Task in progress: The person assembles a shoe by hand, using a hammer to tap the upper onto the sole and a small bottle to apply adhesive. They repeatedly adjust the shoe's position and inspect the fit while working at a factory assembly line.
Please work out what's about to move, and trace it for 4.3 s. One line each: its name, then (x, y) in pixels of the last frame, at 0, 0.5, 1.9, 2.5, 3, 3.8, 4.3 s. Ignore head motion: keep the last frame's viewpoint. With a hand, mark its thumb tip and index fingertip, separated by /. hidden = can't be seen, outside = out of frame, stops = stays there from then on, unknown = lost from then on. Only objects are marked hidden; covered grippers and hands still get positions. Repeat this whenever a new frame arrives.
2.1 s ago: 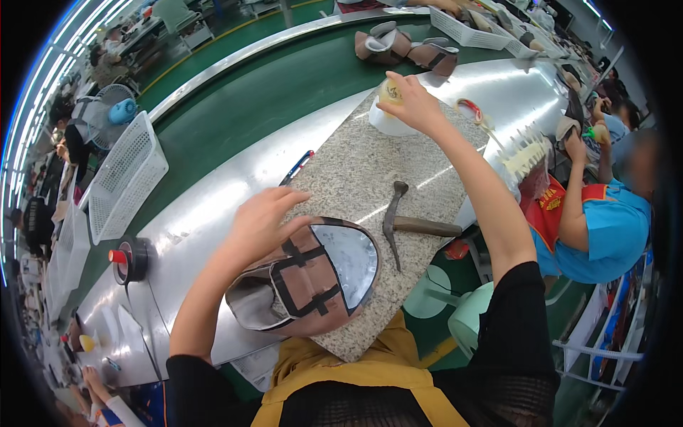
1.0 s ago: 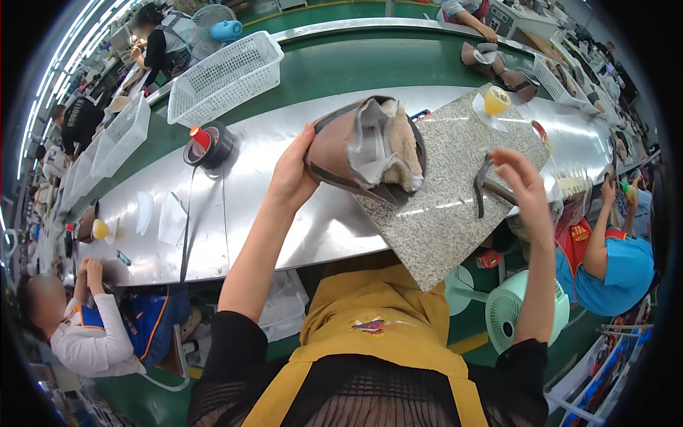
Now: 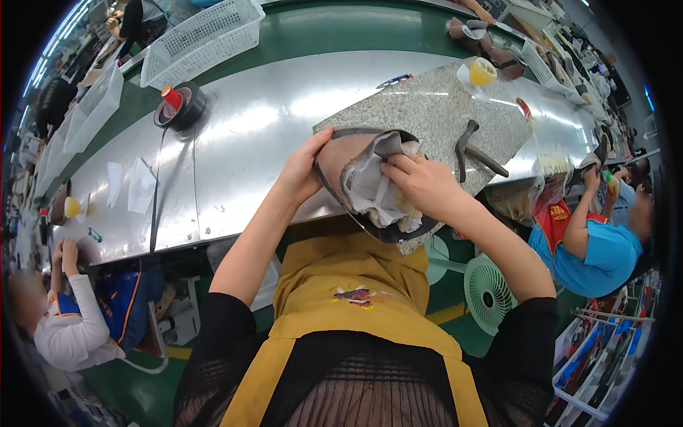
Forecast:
brown shoe upper with grey lining: (374, 184) (387, 171) (359, 136) (342, 141) (350, 181) (407, 304) (412, 299)
left hand: (323, 127)/(347, 131) (332, 109)/(355, 114) (269, 78)/(305, 76) (253, 84)/(282, 79) (262, 132)/(300, 130) (405, 291)/(403, 290) (416, 306)/(423, 299)
right hand: (405, 184)/(388, 167) (436, 184)/(433, 175) (448, 163)/(455, 144) (365, 216)/(354, 200) (429, 156)/(431, 140) (465, 341)/(483, 315) (463, 294)/(456, 288)

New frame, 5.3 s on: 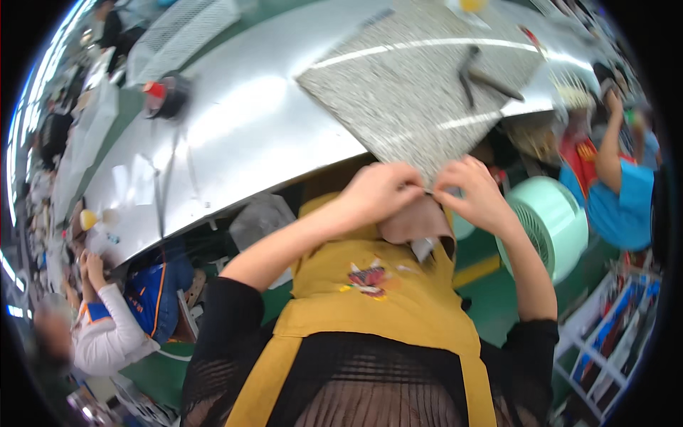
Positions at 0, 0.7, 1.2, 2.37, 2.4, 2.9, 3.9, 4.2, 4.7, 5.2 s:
brown shoe upper with grey lining: (416, 219) (434, 204) (429, 204) (432, 205) (431, 205) (430, 207) (426, 203) (425, 201) (421, 204) (425, 200)
hammer with wooden handle: (480, 79) (480, 79) (480, 79) (491, 114) (493, 125) (480, 170) (470, 174) (477, 166) (459, 181) (471, 159)
left hand: (418, 195)/(417, 190) (431, 178)/(428, 173) (425, 179)/(430, 173) (420, 187)/(435, 178) (419, 187)/(434, 178) (419, 184)/(430, 178) (415, 179)/(423, 176) (409, 177)/(419, 175) (409, 177)/(418, 172) (403, 181)/(415, 175)
right hand: (439, 195)/(442, 191) (449, 178)/(453, 175) (449, 179)/(450, 173) (495, 132)/(490, 149) (493, 147)/(487, 158) (472, 189)/(467, 177) (469, 195)/(463, 173) (465, 187)/(461, 174) (457, 198)/(451, 182) (464, 187)/(459, 176)

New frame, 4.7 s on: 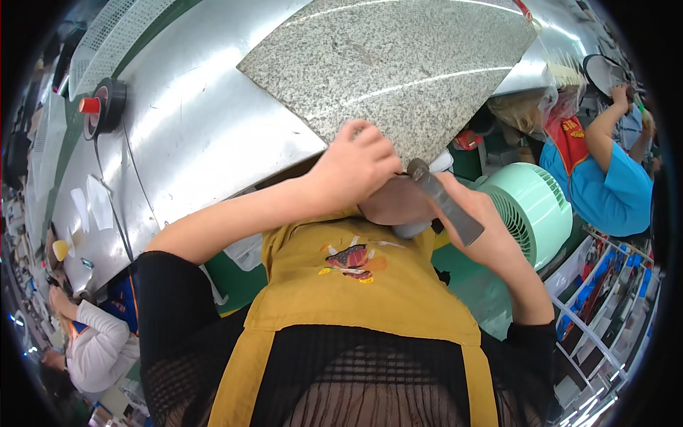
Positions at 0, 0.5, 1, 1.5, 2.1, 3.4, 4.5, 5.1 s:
hammer with wooden handle: (444, 199) (462, 177) (460, 177) (438, 182) (442, 173) (419, 194) (463, 194) (438, 203)
left hand: (383, 172)/(394, 167) (376, 176)/(390, 171) (372, 172)/(383, 172) (364, 176)/(379, 174) (364, 177)/(376, 172) (364, 173)/(368, 168) (378, 178)/(388, 173) (375, 176)/(383, 171)
right hand: (439, 200)/(432, 182) (447, 192)/(442, 176) (441, 191)/(434, 173) (436, 189)/(428, 171) (431, 187)/(427, 171) (417, 208)/(411, 182) (445, 202)/(438, 186) (433, 206)/(425, 191)

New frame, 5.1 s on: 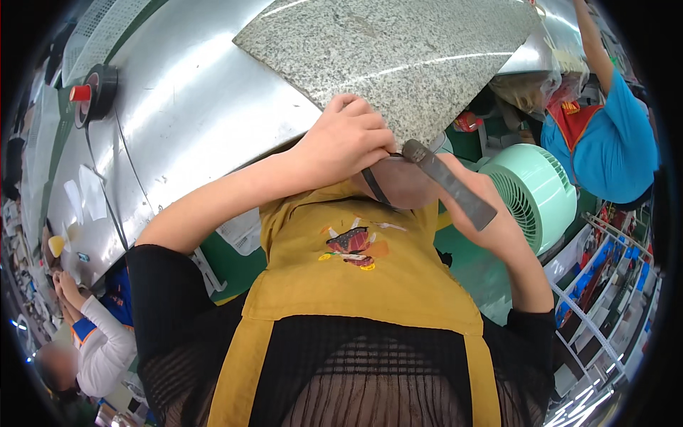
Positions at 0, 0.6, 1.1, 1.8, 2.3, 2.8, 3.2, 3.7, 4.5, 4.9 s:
hammer with wooden handle: (449, 181) (439, 189) (443, 187) (432, 188) (464, 163) (468, 176) (475, 176) (441, 188) (436, 184) (429, 186)
left hand: (380, 155)/(388, 150) (375, 158)/(388, 153) (366, 161)/(384, 156) (361, 162)/(375, 157) (377, 163)/(380, 155) (386, 157)/(394, 151) (381, 161)/(396, 152) (373, 163)/(388, 155) (365, 165)/(378, 154) (362, 167)/(375, 159)
right hand: (441, 186)/(433, 170) (433, 192)/(431, 170) (434, 187)/(425, 165) (425, 185)/(415, 162) (446, 180)/(442, 174) (453, 177)/(447, 170) (449, 178)/(444, 159) (436, 195)/(426, 161) (429, 183)/(418, 160) (422, 193)/(412, 168)

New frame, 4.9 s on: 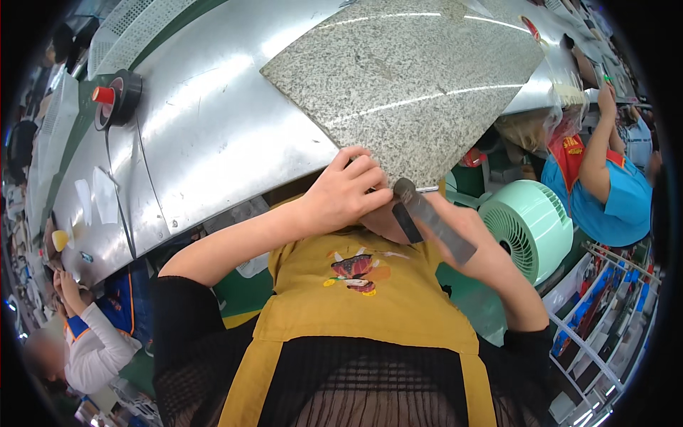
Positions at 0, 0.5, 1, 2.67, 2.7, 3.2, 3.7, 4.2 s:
brown shoe upper with grey lining: (394, 219) (403, 217) (400, 220) (410, 222) (408, 220) (406, 222) stops
hammer with wooden handle: (433, 219) (467, 197) (470, 210) (481, 209) (478, 211) (456, 225) (460, 216) (451, 218)
left hand: (372, 199)/(385, 193) (382, 196)/(388, 193) (382, 199)/(392, 192) (414, 196)/(411, 190) (412, 195)/(410, 189) (391, 200)/(403, 194) (386, 196)/(399, 192) (384, 197)/(397, 194)
right hand: (427, 225)/(418, 203) (449, 211)/(442, 197) (451, 213)/(447, 204) (462, 220)/(457, 203) (460, 220)/(455, 204) (448, 220)/(442, 206) (445, 227)/(442, 203) (443, 228)/(434, 200)

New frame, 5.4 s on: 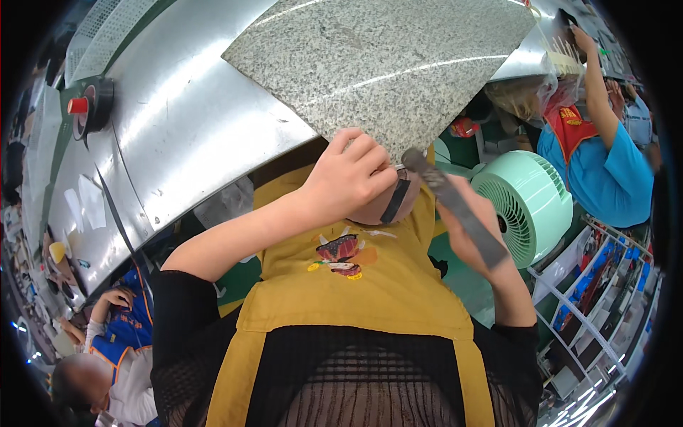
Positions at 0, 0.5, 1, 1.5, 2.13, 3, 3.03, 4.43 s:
hammer with wooden handle: (455, 203) (444, 200) (447, 195) (455, 181) (459, 184) (452, 189) (458, 187) (434, 194)
left hand: (376, 178)/(386, 171) (368, 179)/(380, 169) (362, 176)/(372, 171) (365, 177)/(374, 172) (374, 177)/(389, 171) (363, 180)/(374, 176) (363, 180)/(374, 177) (369, 175)/(372, 169)
right hand: (438, 198)/(436, 184) (433, 200)/(427, 179) (430, 198)/(423, 179) (430, 191)/(423, 175) (442, 190)/(439, 185) (431, 197)/(424, 179) (431, 195)/(425, 178) (421, 197)/(415, 179)

